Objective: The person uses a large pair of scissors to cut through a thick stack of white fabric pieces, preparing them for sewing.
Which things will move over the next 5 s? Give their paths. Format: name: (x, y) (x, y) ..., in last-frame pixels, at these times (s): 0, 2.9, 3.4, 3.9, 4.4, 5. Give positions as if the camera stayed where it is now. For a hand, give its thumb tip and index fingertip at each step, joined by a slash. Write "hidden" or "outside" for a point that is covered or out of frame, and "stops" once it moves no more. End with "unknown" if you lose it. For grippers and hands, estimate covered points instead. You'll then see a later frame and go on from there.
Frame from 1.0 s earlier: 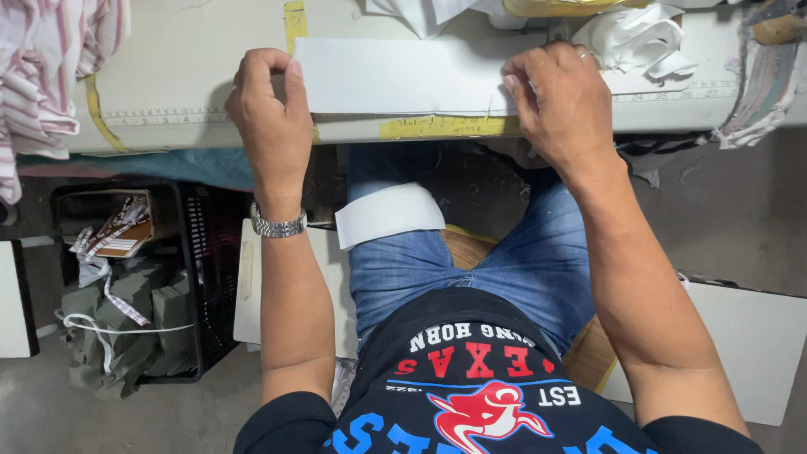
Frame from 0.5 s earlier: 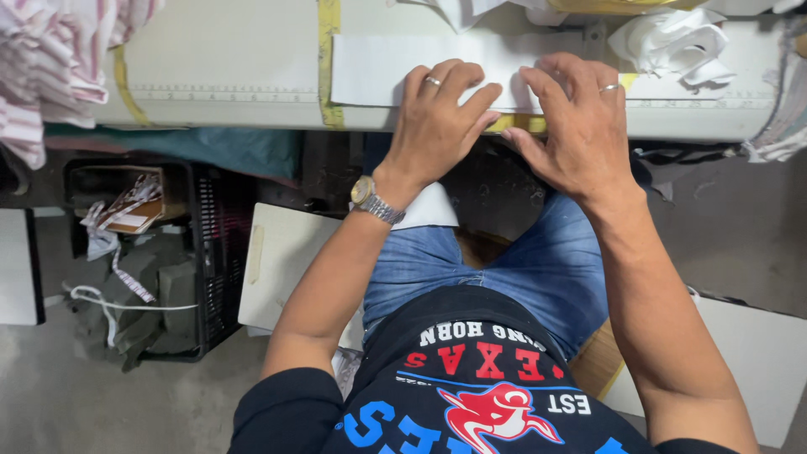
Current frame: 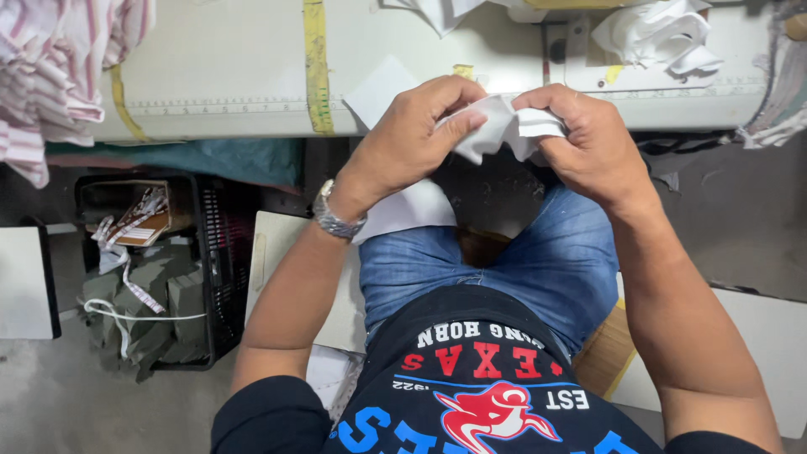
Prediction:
stack of white fabric strips: (410, 208) (410, 208) (387, 214) (408, 204) (528, 161) (469, 90)
right hand: (543, 130)/(514, 110) (613, 54)/(652, 64) (491, 231)/(487, 216) (428, 218)/(422, 165) (511, 174)/(512, 173) (581, 110)/(601, 86)

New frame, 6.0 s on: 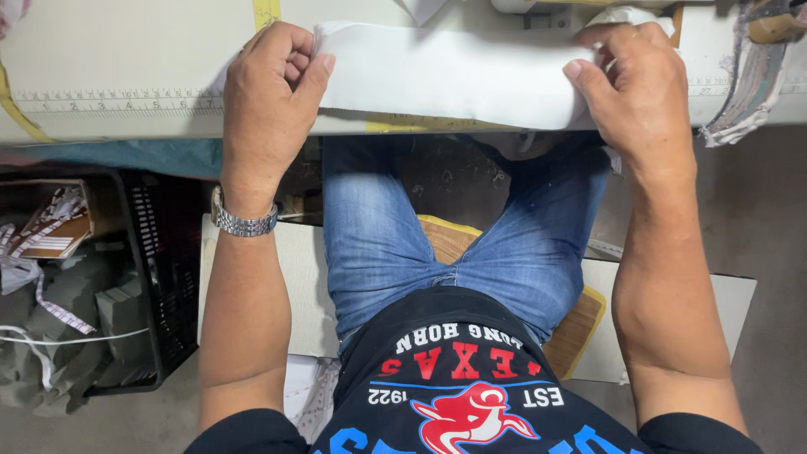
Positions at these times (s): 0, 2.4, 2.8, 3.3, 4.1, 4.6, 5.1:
stack of white fabric strips: (451, 76) (427, 55) (427, 55) (427, 55) (436, 68) (434, 72) (431, 74)
large black-handled scissors: hidden hidden outside (713, 121) (536, 230) (521, 188) (530, 185)
left hand: (325, 60)/(311, 65) (300, 43)/(298, 32) (285, 53)/(277, 27) (324, 66)/(320, 54) (477, 97)/(474, 93) (488, 88)/(481, 84) (492, 95)/(498, 66)
right hand: (575, 67)/(578, 38) (528, 108)/(535, 75) outside unknown

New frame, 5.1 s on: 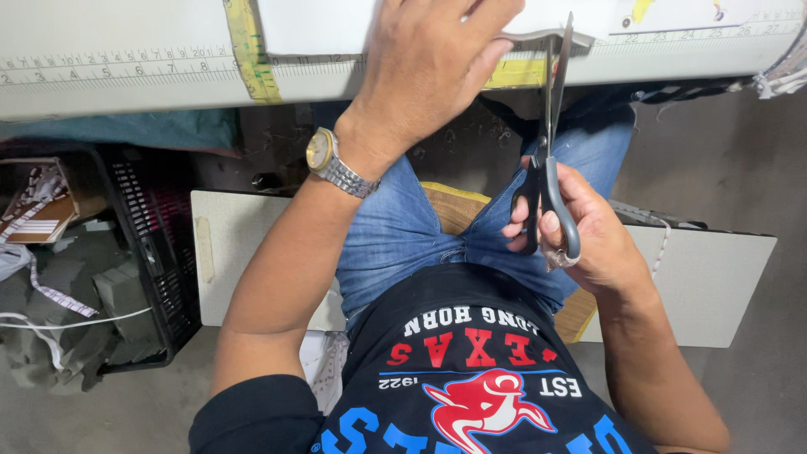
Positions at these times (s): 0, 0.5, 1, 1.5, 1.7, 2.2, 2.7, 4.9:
stack of white fabric strips: (429, 19) (425, 19) (426, 15) (427, 16) (424, 16) (424, 15) outside (429, 2)
large black-handled scissors: (546, 154) (532, 156) (529, 130) (542, 127) (538, 130) (532, 113) (530, 87) outside
left hand: (504, 45)/(513, 5) (508, 15)/(513, 18) (491, 11)/(505, 23) outside/(507, 12) outside/(500, 19) (500, 6)/(508, 17) outside/(517, 15) outside
right hand: (543, 220)/(526, 164) (530, 221)/(517, 168) (525, 192)/(513, 137) (542, 197)/(521, 141) (536, 198)/(518, 144) (527, 177)/(514, 123) (515, 150)/(509, 98) outside

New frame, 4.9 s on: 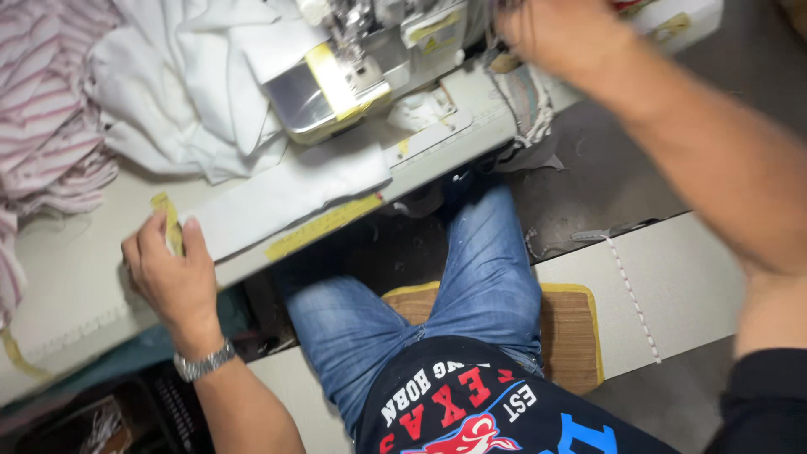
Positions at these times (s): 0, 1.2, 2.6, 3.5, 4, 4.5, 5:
stack of white fabric strips: (288, 195) (240, 209) (190, 215) stops
single white fabric strip: hidden hidden (265, 174) (342, 90) (300, 88) hidden hidden
single white fabric strip: hidden hidden hidden hidden hidden (266, 187) (281, 178)
left hand: (189, 225)/(162, 213) (182, 238)/(179, 238) (87, 219)/(78, 224) (324, 90)/(327, 70) (290, 90)/(288, 94) (183, 229)/(176, 226) (184, 221)/(179, 224)
right hand: (522, 21)/(520, 16) (350, 166)/(353, 159) (392, 131)/(401, 131) (397, 59)/(403, 21) (394, 71)/(416, 59) (351, 150)/(349, 144) (402, 124)/(409, 110)

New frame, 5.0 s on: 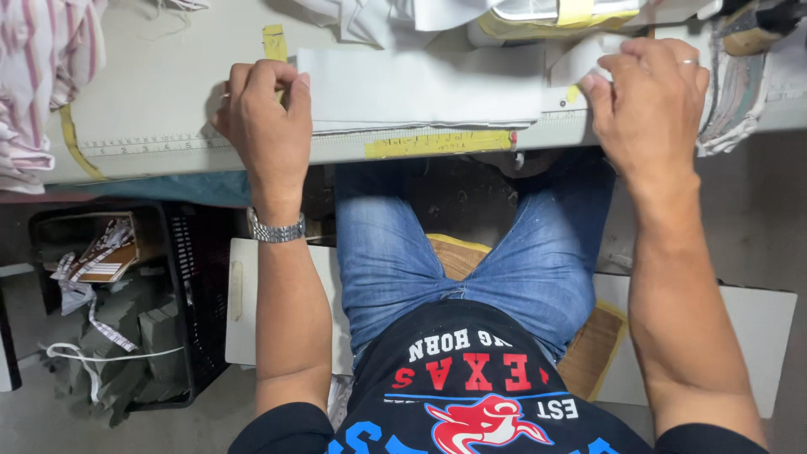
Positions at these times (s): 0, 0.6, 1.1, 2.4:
single white fabric strip: (426, 82) (450, 52) (556, 12) hidden
left hand: (302, 84)/(298, 86) (265, 14)/(258, 18) (582, 13)/(588, 3) outside
right hand: (588, 79)/(603, 65) (602, 87)/(612, 74) (654, 34)/(674, 1) (518, 85)/(518, 86)

